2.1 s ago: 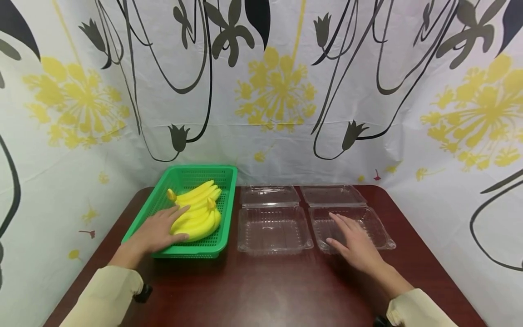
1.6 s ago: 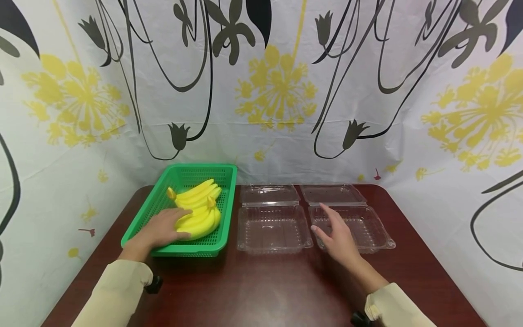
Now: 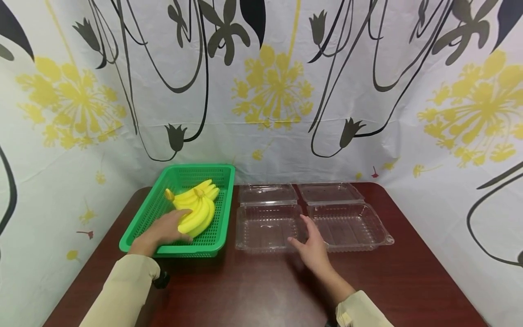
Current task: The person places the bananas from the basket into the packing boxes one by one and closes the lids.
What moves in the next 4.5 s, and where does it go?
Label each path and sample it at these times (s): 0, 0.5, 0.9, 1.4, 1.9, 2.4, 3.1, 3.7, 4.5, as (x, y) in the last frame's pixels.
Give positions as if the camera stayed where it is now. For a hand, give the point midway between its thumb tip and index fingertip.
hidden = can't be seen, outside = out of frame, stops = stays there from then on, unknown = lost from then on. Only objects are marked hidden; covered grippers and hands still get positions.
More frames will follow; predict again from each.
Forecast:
bunch of yellow bananas: (198, 216) (198, 217) (198, 211) (204, 200) (216, 195) (231, 196) (259, 198) (275, 203) (284, 226)
left hand: (197, 224) (195, 224) (194, 218) (202, 207) (214, 203) (231, 204) (259, 207) (274, 212) (281, 232)

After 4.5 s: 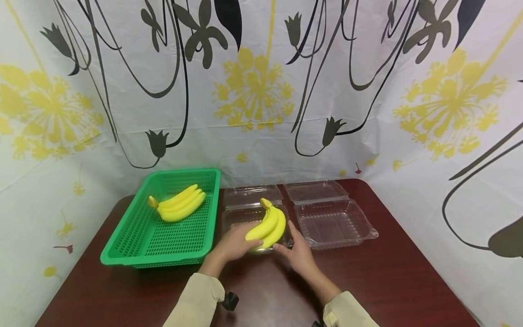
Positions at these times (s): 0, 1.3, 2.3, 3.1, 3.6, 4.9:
bunch of yellow bananas: (270, 226) (268, 230) (262, 231) (256, 233) stops
left hand: (268, 232) (260, 227) (256, 220) (241, 226) (237, 231) (237, 233)

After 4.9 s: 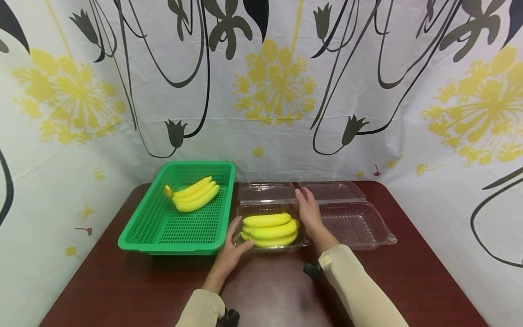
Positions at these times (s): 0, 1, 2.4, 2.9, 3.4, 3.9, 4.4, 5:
right hand: (306, 188) (305, 189) (316, 193) (319, 192) (318, 204) (307, 216) (307, 222) (308, 221)

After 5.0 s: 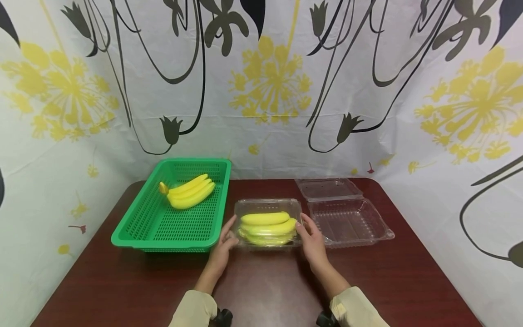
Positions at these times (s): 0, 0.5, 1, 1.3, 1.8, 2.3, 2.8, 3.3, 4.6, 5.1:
bunch of yellow bananas: (267, 228) (267, 228) (267, 228) (267, 228) (267, 228) (267, 228) (267, 228) (266, 225) (263, 207) (263, 207)
clear plastic clamshell box: (267, 223) (268, 223) (268, 223) (267, 224) (266, 223) (267, 223) (267, 223) (266, 220) (264, 202) (264, 202)
right hand: (303, 218) (303, 217) (306, 219) (306, 225) (307, 223) (306, 230) (306, 229) (305, 227) (300, 215) (304, 221)

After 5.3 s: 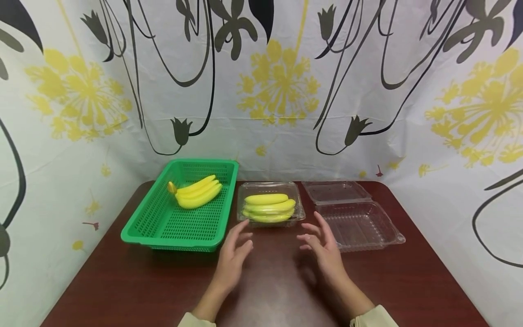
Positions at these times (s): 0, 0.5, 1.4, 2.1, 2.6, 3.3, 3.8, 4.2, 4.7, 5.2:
clear plastic clamshell box: (352, 216) (352, 216) (348, 218) (348, 218) (348, 217) (348, 218) (346, 218) (342, 217) stops
left hand: (254, 230) (236, 221) (209, 206) (187, 194) (184, 191) (184, 193) (184, 200) (185, 204) (188, 210) (186, 214)
right hand: (314, 223) (341, 225) (381, 221) (390, 224) (390, 226) (390, 227) (386, 228) (381, 227) stops

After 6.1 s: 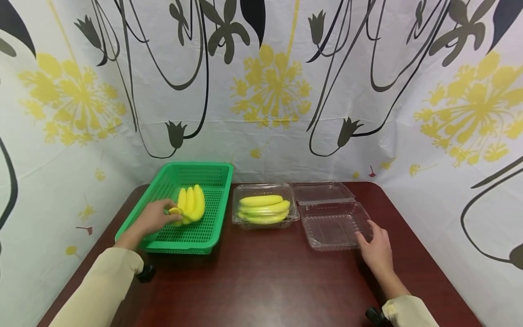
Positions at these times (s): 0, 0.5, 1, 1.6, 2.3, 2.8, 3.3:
bunch of yellow bananas: (190, 204) (186, 186) (196, 176) (214, 172) (232, 178) (254, 184) (281, 196)
left hand: (184, 215) (182, 205) (189, 198) (205, 195) (232, 201) (256, 207) (277, 216)

